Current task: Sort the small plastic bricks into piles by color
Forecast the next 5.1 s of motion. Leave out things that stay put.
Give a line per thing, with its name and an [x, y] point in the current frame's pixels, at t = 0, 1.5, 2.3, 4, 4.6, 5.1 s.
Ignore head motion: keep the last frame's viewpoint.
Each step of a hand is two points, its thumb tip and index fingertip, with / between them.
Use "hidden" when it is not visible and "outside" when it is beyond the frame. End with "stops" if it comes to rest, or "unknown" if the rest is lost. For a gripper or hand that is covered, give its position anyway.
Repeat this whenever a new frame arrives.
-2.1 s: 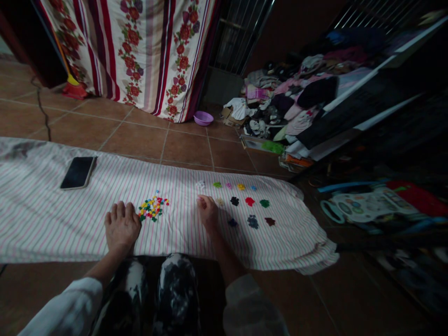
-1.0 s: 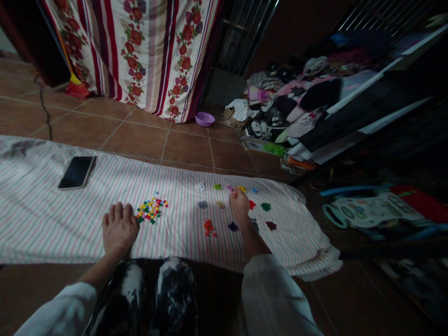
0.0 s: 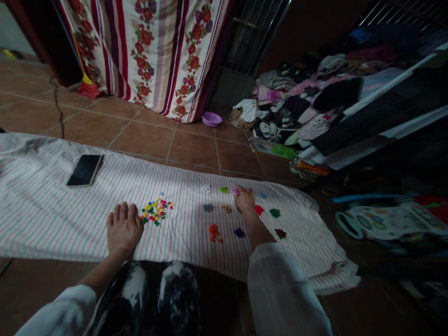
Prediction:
right hand: [238, 195]/[237, 188] [235, 192]/[232, 189] [235, 192]/[232, 188] [221, 194]/[222, 186] [221, 192]/[218, 189] [221, 192]/[217, 187]

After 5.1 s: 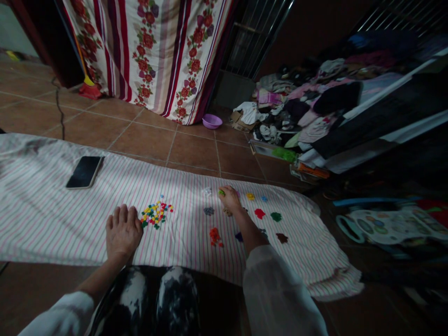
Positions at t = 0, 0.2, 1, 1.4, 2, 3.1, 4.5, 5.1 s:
right hand: [221, 195]/[217, 189] [226, 191]/[223, 189] [213, 203]/[207, 200] [179, 211]/[174, 209] [167, 211]/[162, 210] [164, 211]/[158, 208] [158, 206]/[154, 206] [157, 206]/[155, 206]

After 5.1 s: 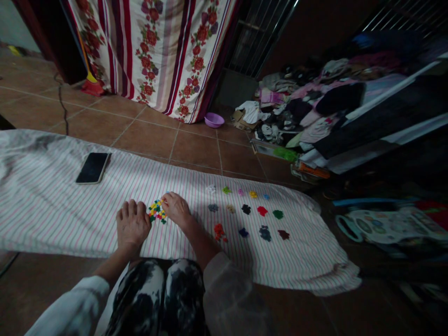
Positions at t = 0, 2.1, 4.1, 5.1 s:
small yellow brick: [162, 201] [259, 198] hidden hidden
right hand: [163, 202]/[162, 202] [264, 199]/[261, 198] unknown

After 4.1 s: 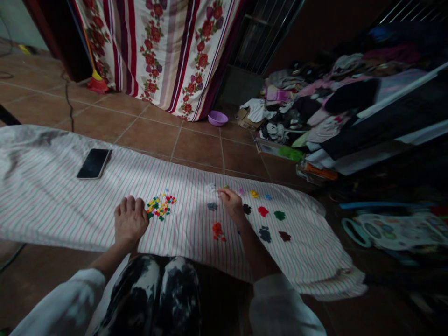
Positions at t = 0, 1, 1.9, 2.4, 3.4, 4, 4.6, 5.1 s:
small yellow brick: hidden hidden hidden [170, 198] [215, 196] [252, 195] [259, 197] [257, 195]

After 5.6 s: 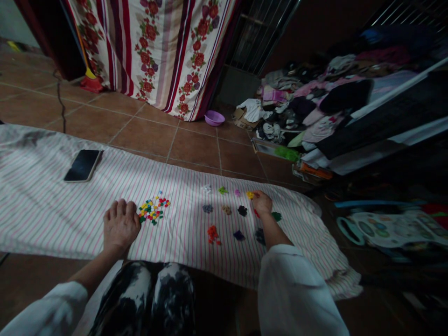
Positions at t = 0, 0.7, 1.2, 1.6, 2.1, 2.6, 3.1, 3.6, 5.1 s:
small red brick: hidden hidden hidden hidden [168, 203] [167, 203] [166, 203] [167, 204] [226, 209]
right hand: [255, 196]/[251, 195] [251, 192]/[247, 190] [226, 196]/[220, 194] [196, 207]/[191, 205] [174, 208]/[168, 204] [171, 206]/[166, 201] [165, 207]/[164, 206] [167, 208]/[165, 207] [230, 211]/[225, 209]

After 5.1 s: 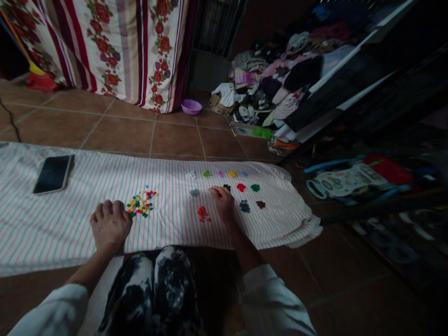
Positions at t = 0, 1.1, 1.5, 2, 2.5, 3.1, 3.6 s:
small red brick: [211, 189] [245, 186] [244, 186] hidden hidden hidden hidden
right hand: [214, 190]/[210, 190] [246, 186]/[244, 183] [246, 187]/[243, 184] [244, 183]/[242, 181] [200, 192]/[194, 190] [154, 206]/[146, 203] [146, 206]/[141, 201]

